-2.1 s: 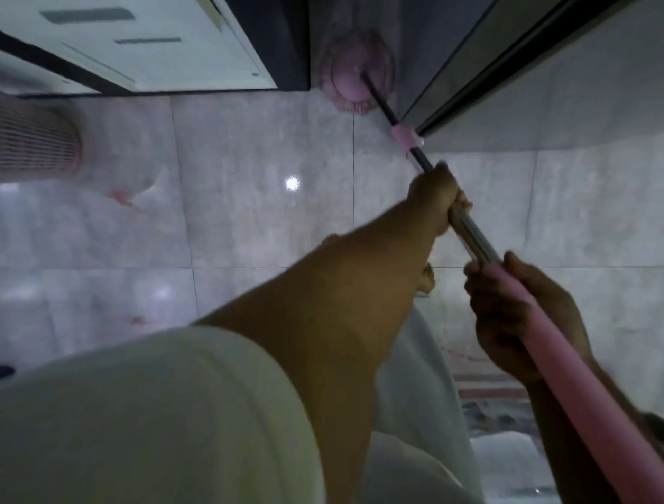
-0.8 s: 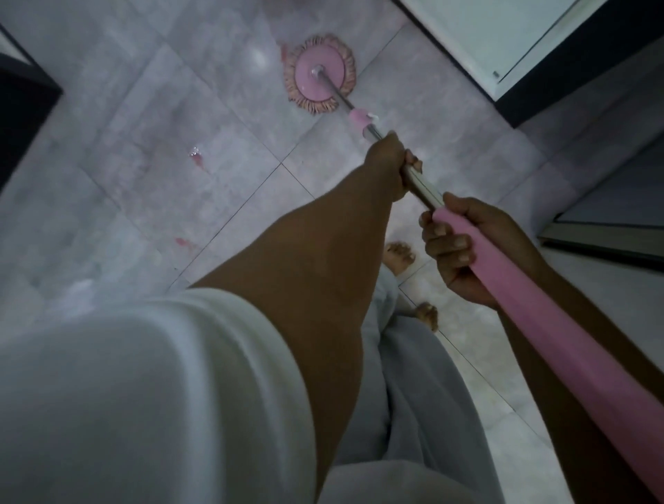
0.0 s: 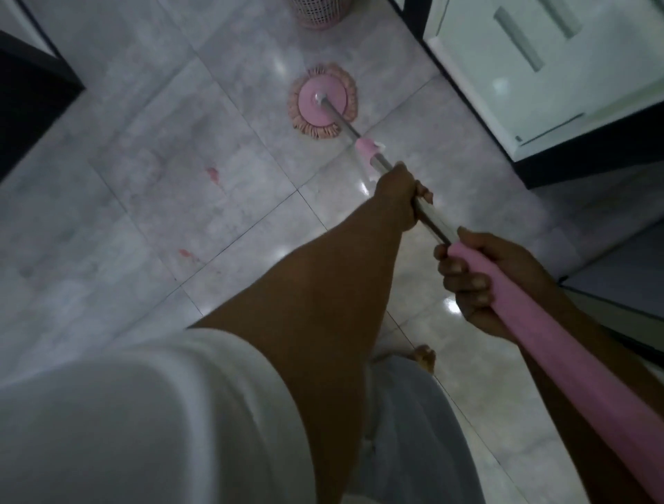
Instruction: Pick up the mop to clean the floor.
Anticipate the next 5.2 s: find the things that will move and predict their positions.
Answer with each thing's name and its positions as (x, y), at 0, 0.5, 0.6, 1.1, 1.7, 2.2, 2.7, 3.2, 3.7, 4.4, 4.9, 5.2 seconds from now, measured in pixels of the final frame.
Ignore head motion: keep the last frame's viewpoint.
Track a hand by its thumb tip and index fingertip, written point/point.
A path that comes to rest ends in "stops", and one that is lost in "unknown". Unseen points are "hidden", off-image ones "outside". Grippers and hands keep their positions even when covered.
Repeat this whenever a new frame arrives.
pink spin mop with metal pole: (436, 223) (287, 78) (277, 83) (354, 198) (467, 364) (292, 207) (179, 124) (246, 198) (365, 340) (180, 218) (112, 172) (163, 229)
left hand: (405, 162)/(416, 178) (287, 138)/(299, 147) (297, 202)/(294, 206) (330, 170)/(341, 176) (412, 274)/(426, 290) (265, 166)/(275, 175) (228, 200)/(235, 204) (254, 218)/(265, 211) (320, 279)/(333, 291) (157, 192)/(164, 196) (239, 266)/(242, 267) unknown
right hand: (456, 234)/(439, 255) (273, 58)/(267, 82) (256, 57)/(252, 83) (369, 208)/(360, 232) (490, 420)/(476, 432) (285, 209)/(281, 234) (153, 117)/(151, 139) (222, 201)/(223, 225) (369, 369)/(364, 395) (159, 216)/(159, 241) (75, 173)/(79, 194) unknown

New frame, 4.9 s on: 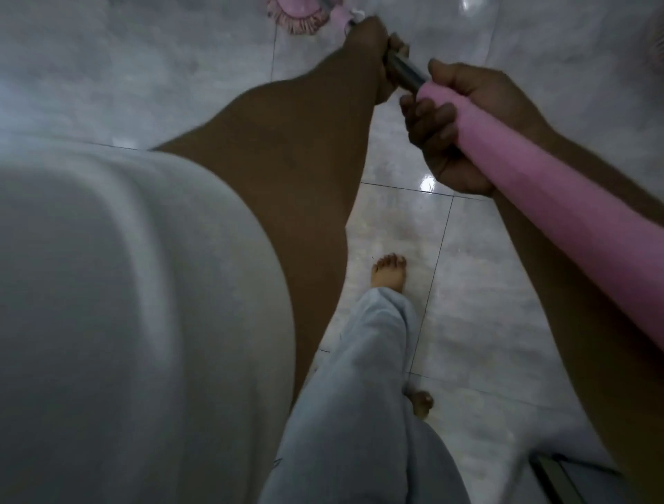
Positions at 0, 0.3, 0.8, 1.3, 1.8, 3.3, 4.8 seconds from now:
pink spin mop with metal pole: (407, 74) (410, 210) (415, 411) outside (415, 484) outside outside

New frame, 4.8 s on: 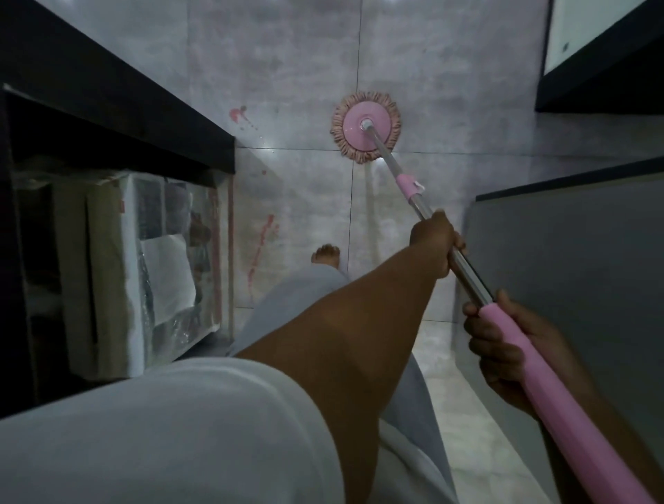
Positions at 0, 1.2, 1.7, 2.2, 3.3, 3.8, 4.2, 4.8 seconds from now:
pink spin mop with metal pole: (471, 282) (290, 201) (434, 395) (418, 407) outside outside (321, 476) outside
left hand: (442, 213)/(451, 227) (277, 164)/(283, 172) (413, 315)/(423, 333) (401, 321)/(408, 340) (374, 423)/(383, 444) (399, 492)/outside (311, 398)/(317, 415) (297, 439)/(304, 457)
right hand: (491, 292)/(462, 309) (291, 212)/(282, 231) (451, 438)/(432, 449) (418, 442)/(402, 452) outside outside outside outside

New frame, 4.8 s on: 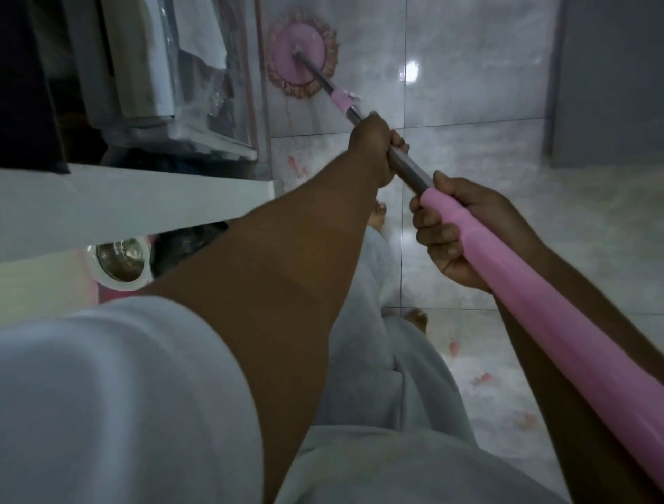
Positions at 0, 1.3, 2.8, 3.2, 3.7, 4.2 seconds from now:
pink spin mop with metal pole: (411, 174) (418, 236) (467, 501) (389, 361) (345, 425) outside
left hand: (382, 124)/(396, 136) (397, 171)/(405, 180) (456, 395)/(461, 409) (382, 292)/(386, 307) (338, 346)/(344, 363) outside
right hand: (437, 185)/(417, 211) (433, 254)/(413, 276) outside (389, 404)/(369, 418) (346, 473)/(328, 490) outside

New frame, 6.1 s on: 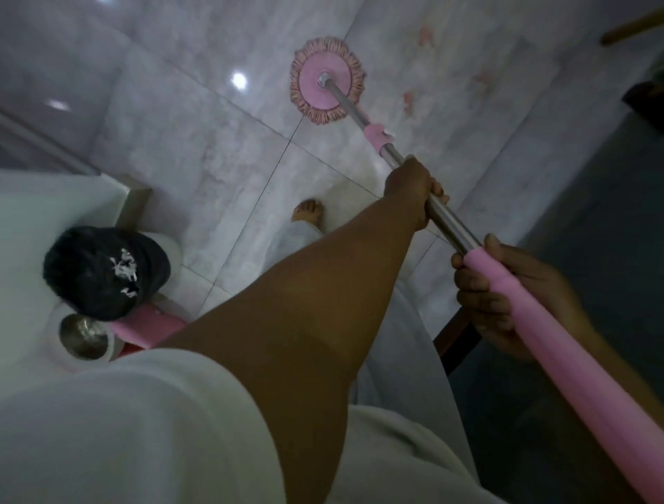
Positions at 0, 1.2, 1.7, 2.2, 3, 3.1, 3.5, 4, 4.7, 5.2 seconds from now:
pink spin mop with metal pole: (453, 229) (387, 227) outside outside outside outside outside outside (501, 17) (503, 101)
left hand: (414, 159)/(425, 170) (393, 153)/(396, 177) outside outside outside outside outside outside outside/(521, 6) (542, 70)/(529, 87)
right hand: (480, 233)/(462, 262) (402, 239)/(369, 245) outside outside outside outside outside outside outside (526, 97)/(507, 68)

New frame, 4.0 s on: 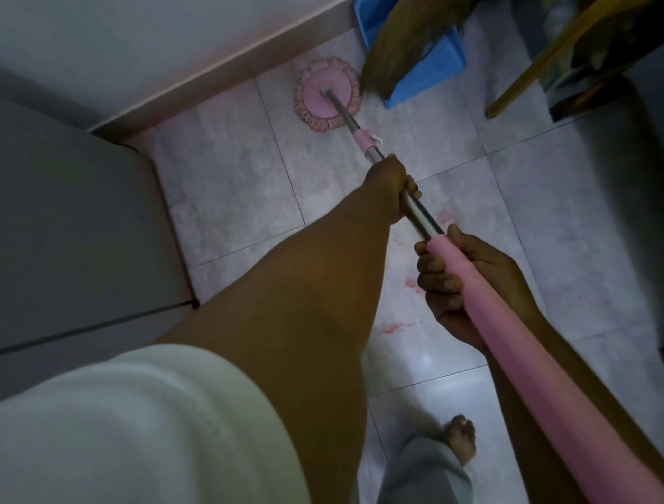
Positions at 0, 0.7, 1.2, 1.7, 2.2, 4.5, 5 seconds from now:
pink spin mop with metal pole: (421, 217) (524, 369) (618, 430) (625, 474) (501, 480) outside outside
left hand: (397, 159)/(405, 172) (482, 270)/(492, 288) (569, 309)/(582, 339) (564, 349)/(575, 369) (440, 378)/(457, 398) outside outside
right hand: (445, 229)/(416, 248) (585, 418)/(546, 440) outside outside outside outside outside

